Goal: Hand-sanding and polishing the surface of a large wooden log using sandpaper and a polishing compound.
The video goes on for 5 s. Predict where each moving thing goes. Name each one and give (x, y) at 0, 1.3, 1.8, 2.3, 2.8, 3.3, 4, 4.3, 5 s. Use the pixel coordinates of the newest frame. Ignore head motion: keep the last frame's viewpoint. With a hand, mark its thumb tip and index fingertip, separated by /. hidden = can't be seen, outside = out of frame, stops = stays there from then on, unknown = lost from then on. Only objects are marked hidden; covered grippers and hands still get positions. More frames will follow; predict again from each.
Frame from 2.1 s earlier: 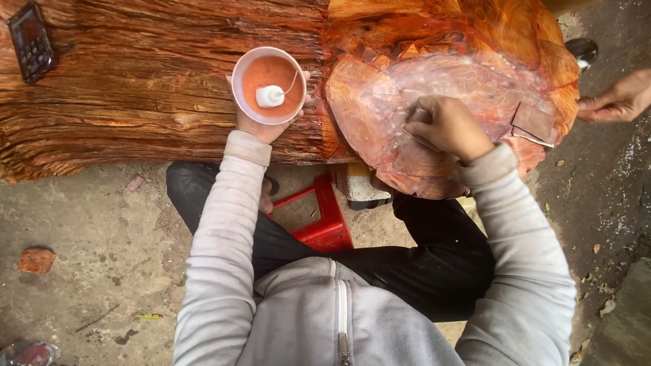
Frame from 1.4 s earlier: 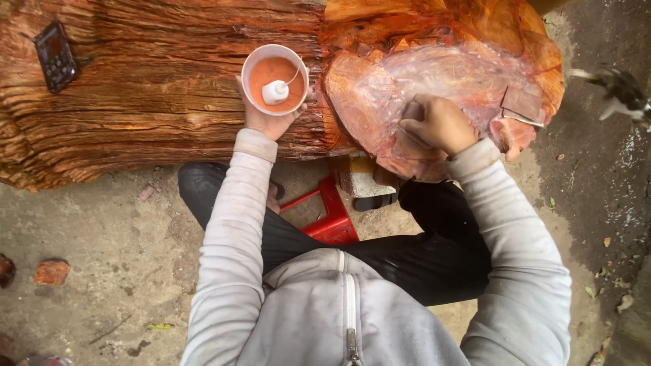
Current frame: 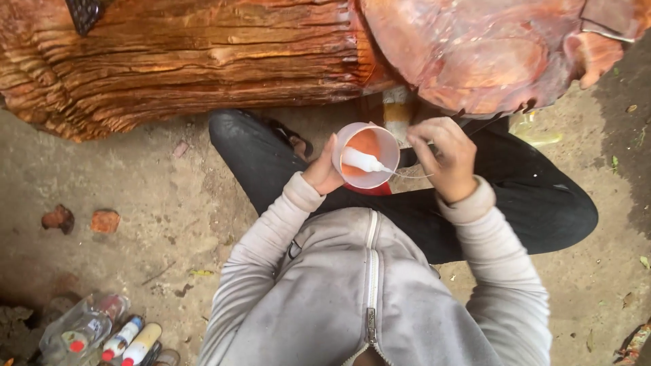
plastic cup of orange powder: (366, 156) (379, 167) stops
small white glue bottle with thin nozzle: (361, 160) (372, 169) stops
left hand: (333, 121)/(371, 127) (352, 137)/(384, 156) stops
right hand: (408, 137)/(409, 131) (400, 137)/(401, 133) (453, 29)/(453, 26) (462, 28)/(461, 23) (448, 50)/(449, 53) (454, 42)/(452, 34) (454, 46)/(454, 47) (458, 44)/(460, 45) (451, 45)/(452, 48)

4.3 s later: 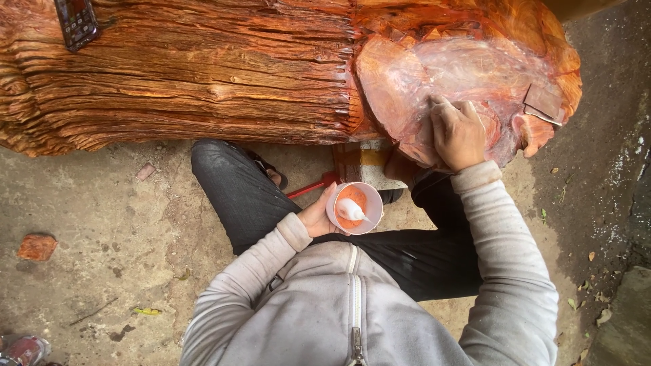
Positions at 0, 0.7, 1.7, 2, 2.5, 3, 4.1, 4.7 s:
plastic cup of orange powder: (355, 208) (356, 208) (349, 192) (345, 190) (334, 182) (337, 186) (347, 205) (345, 197)
small white glue bottle with thin nozzle: (349, 209) (350, 210) (344, 195) (341, 193) (334, 187) (334, 190) (346, 202) (410, 177)
worn pale folded sandpaper: hidden hidden (377, 200) (373, 197) (364, 191) hidden hidden (372, 200)
left hand: (332, 179)/(360, 197) (334, 179)/(361, 197) (323, 165)/(353, 181) (321, 164)/(352, 179) (315, 157)/(345, 176) (316, 166)/(344, 179) (332, 173)/(360, 192) (320, 170)/(349, 184)
right hand: (434, 114)/(435, 115) (428, 114)/(429, 116) (432, 115)/(431, 111) (421, 122)/(423, 121) (384, 176)/(390, 180) (357, 200)/(355, 191) (348, 216)/(346, 193) (401, 180)/(408, 164)

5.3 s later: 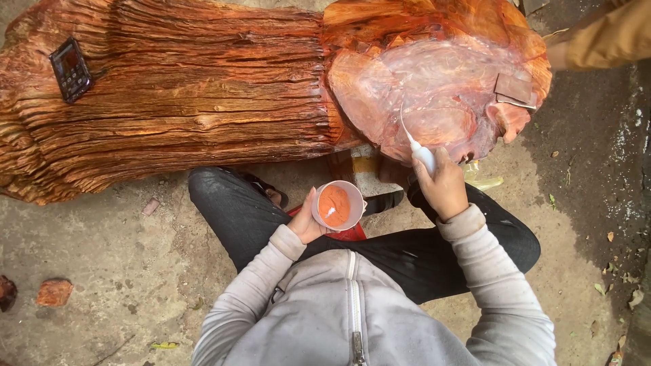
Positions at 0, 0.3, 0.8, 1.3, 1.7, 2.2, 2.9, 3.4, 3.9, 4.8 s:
small white glue bottle with thin nozzle: (423, 158) (424, 154) (424, 153) (424, 153) (423, 153) (422, 153) (421, 154) (421, 154) (421, 153) (379, 183)
right hand: (415, 161)/(428, 161) (417, 157)/(430, 155) (417, 156)/(431, 155) (417, 156)/(431, 155) (417, 155)/(431, 154) (417, 156)/(430, 152) (414, 156)/(427, 151) (415, 157)/(427, 151) (414, 157)/(427, 152) (370, 192)/(380, 177)

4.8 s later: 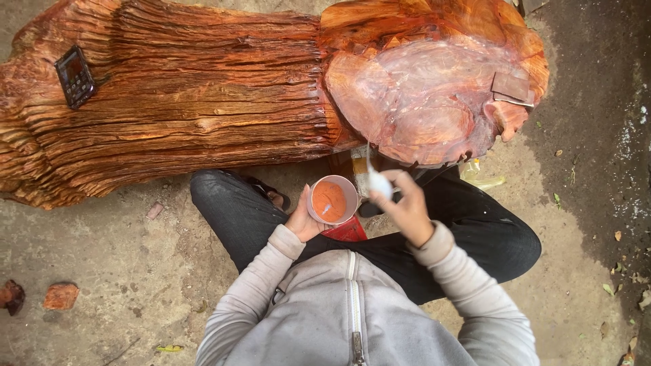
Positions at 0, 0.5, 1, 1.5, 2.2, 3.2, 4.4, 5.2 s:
plastic cup of orange powder: (333, 200) (332, 200) (325, 207) (328, 198) (260, 71) (261, 72) (313, 113) (281, 72)
small white glue bottle with thin nozzle: (378, 184) (336, 204) (333, 198) (327, 204) (258, 71) (261, 76) (319, 126) (281, 82)
worn pale folded sandpaper: hidden hidden hidden (369, 189) (486, 136) (478, 98) (360, 109) (312, 52)
brown folded sandpaper: (511, 88) (511, 88) (511, 88) (511, 88) (511, 88) (500, 49) (432, 82) (412, 87)
left hand: (304, 182)/(336, 191) (305, 176)/(337, 183) (301, 184)/(335, 185) (309, 157)/(342, 166) (240, 67)/(284, 62) (237, 72)/(280, 60) (286, 86)/(321, 95) (256, 65)/(282, 63)
right hand: (369, 194)/(379, 178) (334, 215)/(336, 194) (360, 194)/(352, 184) (375, 188)/(372, 176) (506, 101)/(503, 116) (501, 61)/(500, 62) (437, 82)/(439, 79) (402, 92)/(416, 94)

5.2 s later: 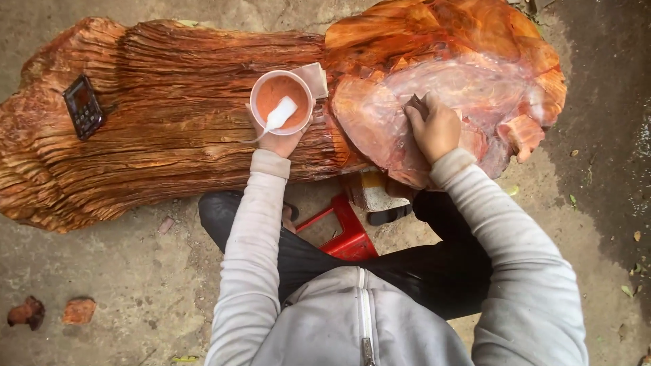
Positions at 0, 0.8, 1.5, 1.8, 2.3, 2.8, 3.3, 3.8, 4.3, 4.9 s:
brown folded sandpaper: (416, 108) (422, 113) (424, 111) (432, 111) (404, 145) (428, 102) (409, 121) (398, 137) (429, 105) (448, 114)
right hand: (406, 113)/(421, 115) (412, 117)/(418, 108) (419, 125)/(416, 121) (433, 112)/(430, 111) (402, 156)/(395, 141) (421, 127)/(409, 116) (409, 140)/(410, 133) (400, 142)/(388, 132) (418, 131)/(405, 109) (454, 122)/(440, 116)

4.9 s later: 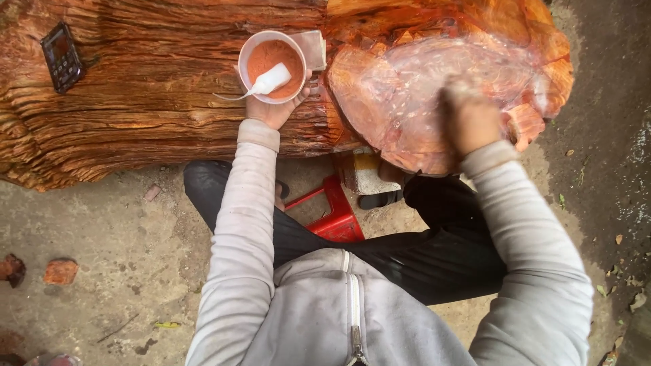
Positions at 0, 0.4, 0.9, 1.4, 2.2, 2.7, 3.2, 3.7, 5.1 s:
plastic cup of orange powder: (272, 67) (271, 68) (269, 68) (269, 74) (267, 78) stops
brown folded sandpaper: (451, 94) (463, 110) (469, 108) (448, 104) (432, 106) (426, 102) (403, 119) (400, 123) (464, 105)
left hand: (242, 67)/(288, 56) (251, 66)/(289, 57) (252, 69)/(288, 58) (256, 68)/(287, 59) (257, 67)/(288, 63) (255, 68)/(284, 67) stops
right hand: (456, 102)/(443, 96) (461, 113)/(458, 111) (469, 121)/(470, 111) (443, 112)/(439, 106) (426, 115)/(422, 109) (417, 113)/(420, 114) (407, 120)/(408, 119) (398, 124)/(399, 120) (447, 113)/(449, 110)

